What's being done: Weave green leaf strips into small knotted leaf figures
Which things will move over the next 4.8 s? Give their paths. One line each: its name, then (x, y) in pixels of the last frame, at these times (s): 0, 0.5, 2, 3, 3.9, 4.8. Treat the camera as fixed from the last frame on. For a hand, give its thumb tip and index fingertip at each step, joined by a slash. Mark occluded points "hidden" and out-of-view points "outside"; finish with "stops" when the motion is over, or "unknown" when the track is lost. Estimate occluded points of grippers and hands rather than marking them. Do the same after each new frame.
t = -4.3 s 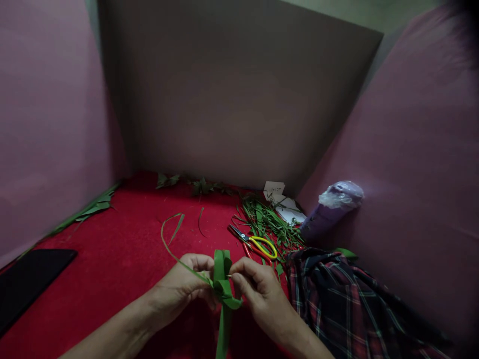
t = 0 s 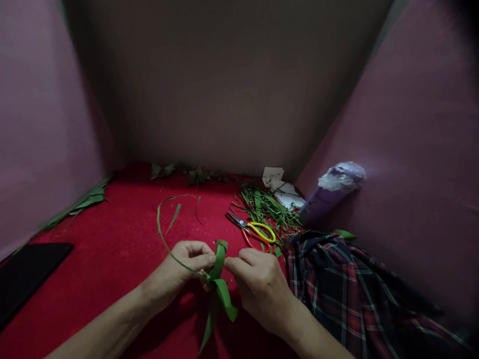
woven green leaf figure: (216, 278) (214, 272) (213, 270) (215, 271) (217, 272) (205, 261)
thin toothpick-like pick: (224, 260) (224, 260) (226, 258) (227, 259) (226, 260) (237, 242)
left hand: (220, 256)/(212, 267) (221, 260)/(218, 260) (220, 256)/(219, 257) (220, 258)/(221, 256) (222, 258)/(223, 258) (212, 247)/(209, 250)
right hand: (237, 267)/(228, 273) (235, 267)/(231, 275) (239, 266)/(232, 272) (239, 267)/(233, 274) (238, 267)/(233, 275) (248, 247)/(247, 254)

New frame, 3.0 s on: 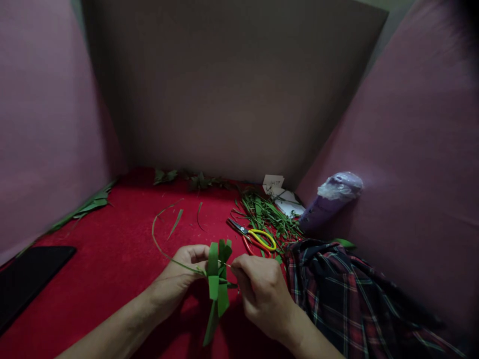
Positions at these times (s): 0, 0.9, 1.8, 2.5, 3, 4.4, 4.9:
woven green leaf figure: (217, 277) (219, 279) (207, 267) (210, 259) (225, 257) (212, 304) (209, 288)
thin toothpick-like pick: (228, 265) (227, 267) (238, 248) hidden hidden hidden (223, 257)
left hand: (222, 264)/(223, 263) (224, 264)/(224, 264) (214, 253)/(212, 255) (214, 256)/(215, 252) (218, 265)/(216, 244) (219, 272)/(213, 269) (213, 256)/(206, 261)
right hand: (241, 274)/(234, 281) (239, 273)/(234, 282) (250, 254)/(248, 261) (232, 282)/(217, 263) (231, 259)/(231, 268) (229, 267)/(217, 274) (232, 260)/(219, 274)

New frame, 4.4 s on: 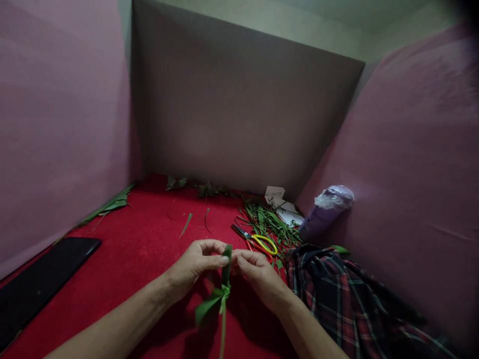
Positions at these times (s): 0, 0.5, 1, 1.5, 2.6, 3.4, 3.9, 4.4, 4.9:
woven green leaf figure: (224, 287) (220, 277) (223, 272) (232, 270) (231, 269) (231, 264) (231, 268) (231, 269) (233, 273)
left hand: (230, 261)/(224, 259) (223, 250)/(217, 254) (223, 246)/(215, 249) (232, 255)/(228, 260) (230, 263)/(227, 254) (228, 259)/(229, 259) (231, 260)/(225, 264) (233, 263)/(230, 268) (233, 266)/(232, 274)
right hand: (238, 258)/(227, 265) (240, 253)/(228, 266) (236, 279)/(229, 265) (240, 261)/(239, 269) (236, 261)/(239, 272) (241, 260)/(242, 267) (237, 261)/(237, 269) (236, 262)/(237, 270) (234, 263)/(240, 269)

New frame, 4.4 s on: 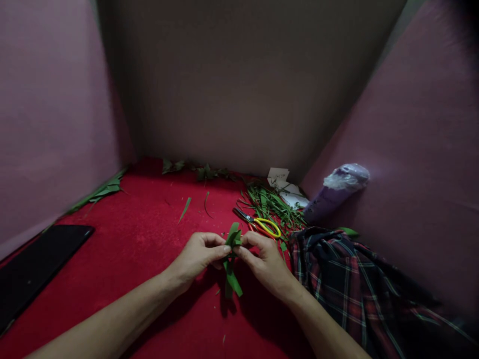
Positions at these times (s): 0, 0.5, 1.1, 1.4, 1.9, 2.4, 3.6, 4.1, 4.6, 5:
woven green leaf figure: (232, 255) (234, 259) (231, 263) (232, 265) (231, 268) (232, 261) (232, 259) (236, 260) (234, 260) (232, 255)
left hand: (234, 249)/(231, 253) (235, 253)/(233, 260) (236, 256)/(235, 256) (237, 258)/(236, 259) (240, 256)/(236, 262) (236, 253)/(234, 259) (237, 252)/(239, 254) (237, 250)/(243, 249) (237, 249)/(240, 249) (237, 247)/(238, 247)
right hand: (238, 248)/(239, 256) (235, 249)/(242, 255) (233, 250)/(241, 252) (233, 249)/(242, 251) (232, 250)/(238, 253) (234, 247)/(242, 252) (236, 250)/(239, 254) (235, 247)/(240, 252) (236, 247)/(239, 252) (235, 245)/(238, 241)

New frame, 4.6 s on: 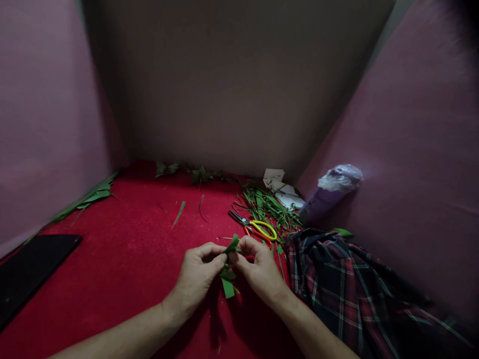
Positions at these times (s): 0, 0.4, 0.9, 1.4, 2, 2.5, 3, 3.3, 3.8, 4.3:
thin toothpick-like pick: (226, 238) (225, 238) (229, 239) (235, 239) (238, 240) (235, 239) (233, 239) (233, 239) hidden hidden
left hand: (232, 256)/(235, 255) (232, 254)/(233, 253) (235, 258)/(232, 266) (228, 247)/(225, 253) (230, 250)/(228, 255) (226, 248)/(223, 253) (228, 250)/(225, 256) stops
right hand: (231, 253)/(234, 258) (230, 251)/(233, 246) (235, 250)/(236, 257) (232, 252)/(228, 260) (230, 254)/(232, 266) (232, 253)/(234, 263) (228, 253)/(233, 263) (231, 254)/(232, 265) (232, 253)/(237, 264) (234, 251)/(234, 262)

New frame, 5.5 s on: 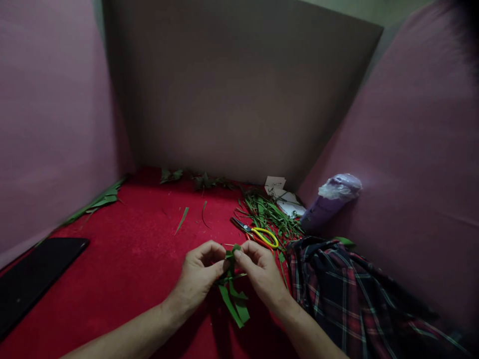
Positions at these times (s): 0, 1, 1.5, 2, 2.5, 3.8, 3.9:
woven green leaf figure: (231, 277) (227, 282) (233, 280) (231, 279) (230, 263) stops
left hand: (235, 261)/(227, 262) (231, 261)/(225, 266) (235, 263)/(231, 270) (236, 266)/(230, 272) (227, 250)/(228, 258) (229, 258)/(227, 263) (230, 259)/(229, 264)

